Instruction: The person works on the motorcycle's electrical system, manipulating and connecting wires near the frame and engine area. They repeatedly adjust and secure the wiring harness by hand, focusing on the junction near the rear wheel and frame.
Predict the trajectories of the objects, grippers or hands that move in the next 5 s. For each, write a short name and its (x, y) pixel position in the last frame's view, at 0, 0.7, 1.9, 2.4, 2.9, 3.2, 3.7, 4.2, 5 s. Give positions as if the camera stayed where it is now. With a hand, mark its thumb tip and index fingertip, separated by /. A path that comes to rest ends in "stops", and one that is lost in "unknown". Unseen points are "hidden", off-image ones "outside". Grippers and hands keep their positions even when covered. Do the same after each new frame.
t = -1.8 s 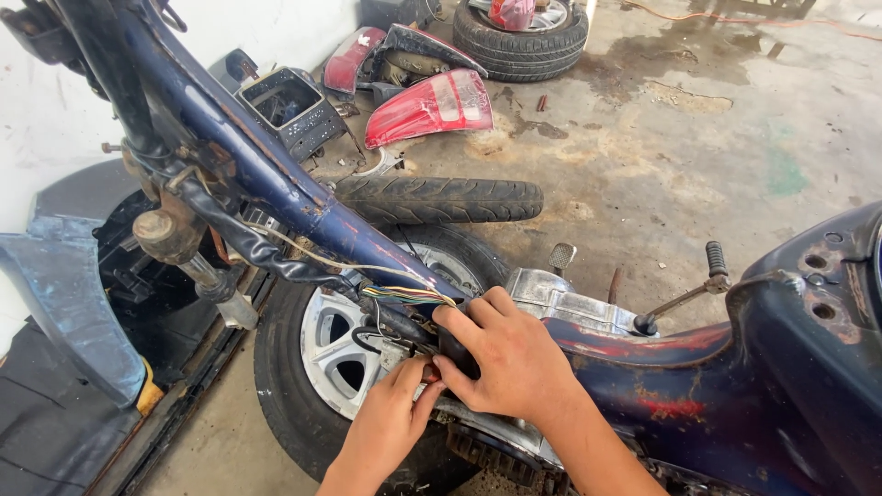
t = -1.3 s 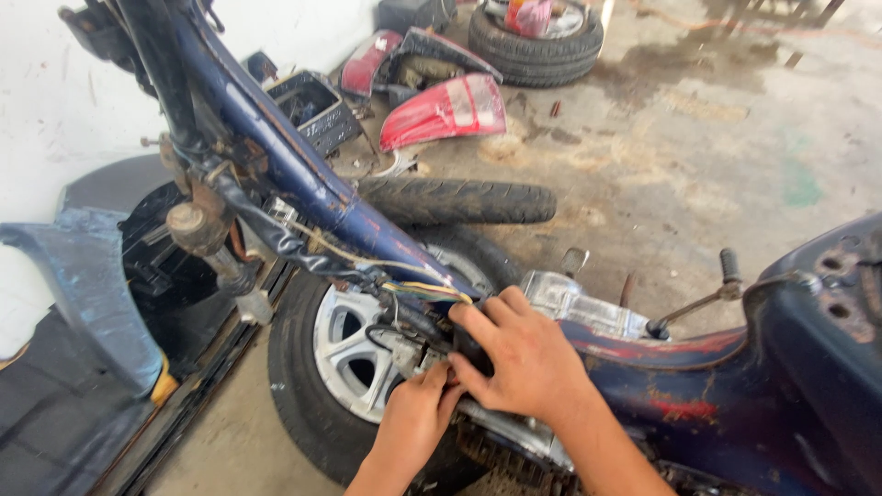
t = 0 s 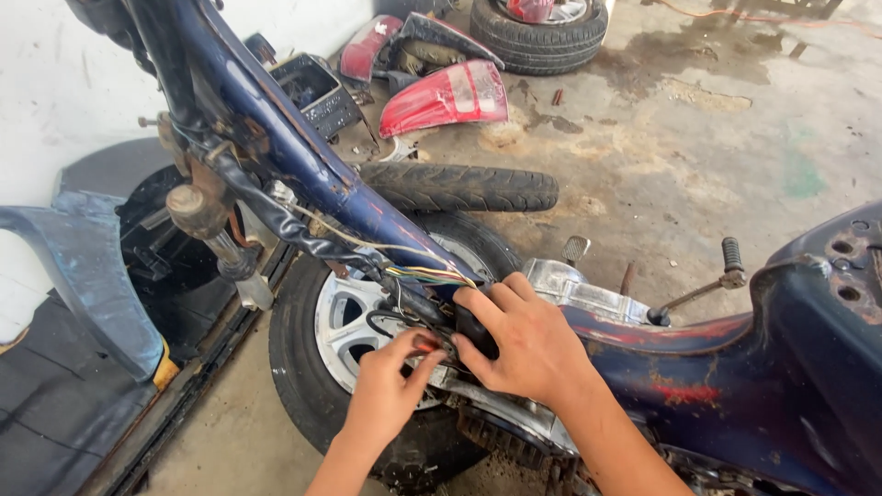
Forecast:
small red-handled screwdriver: (426, 344) (443, 338) (449, 369) (439, 367) (450, 372) (440, 360) (450, 360) (449, 357) (440, 344)
left hand: (443, 359)/(443, 349) (453, 347)/(445, 337) (460, 374)/(460, 361) (457, 373)/(456, 365) (458, 384)/(460, 367) (452, 373)/(452, 358) (460, 374)/(458, 361) (459, 373)/(459, 363) (451, 360)/(456, 355)

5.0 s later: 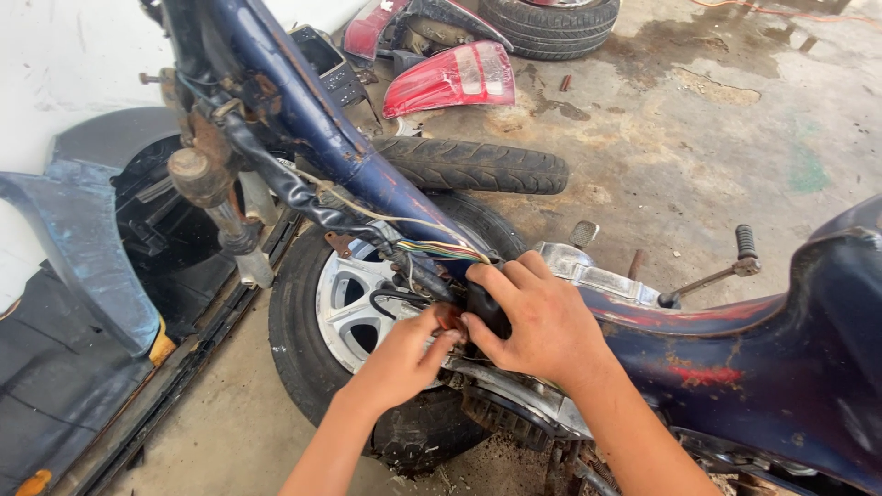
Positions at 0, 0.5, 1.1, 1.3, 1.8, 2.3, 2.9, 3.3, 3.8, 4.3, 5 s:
black wiring harness with colored wires: (451, 254) (450, 251) (447, 256) (451, 254) (449, 253) (447, 249) (449, 249) (448, 248) (448, 250) (447, 250) (444, 280)
small red-handled screwdriver: (446, 320) (460, 346) (446, 340) (446, 342) (427, 328) (447, 337) (419, 315) (410, 310) (423, 320) (426, 303) (351, 306)
left hand: (458, 337)/(462, 331) (470, 358)/(462, 354) (465, 353)/(460, 342) (464, 352)/(457, 342) (445, 338)/(440, 331) (459, 347)/(448, 346) (452, 323)/(436, 323) (450, 322)/(428, 321) (455, 329)/(424, 334) (434, 306)/(427, 330) (326, 299)/(353, 296)
right hand: (467, 316)/(473, 278) (468, 317)/(473, 277) (466, 319)/(471, 279) (466, 319)/(472, 279) (466, 317)/(472, 277) (466, 318)/(471, 277) (469, 317)/(469, 275) (467, 316)/(468, 273) (466, 315)/(473, 274) (466, 315)/(473, 275) (475, 369)/(460, 336)

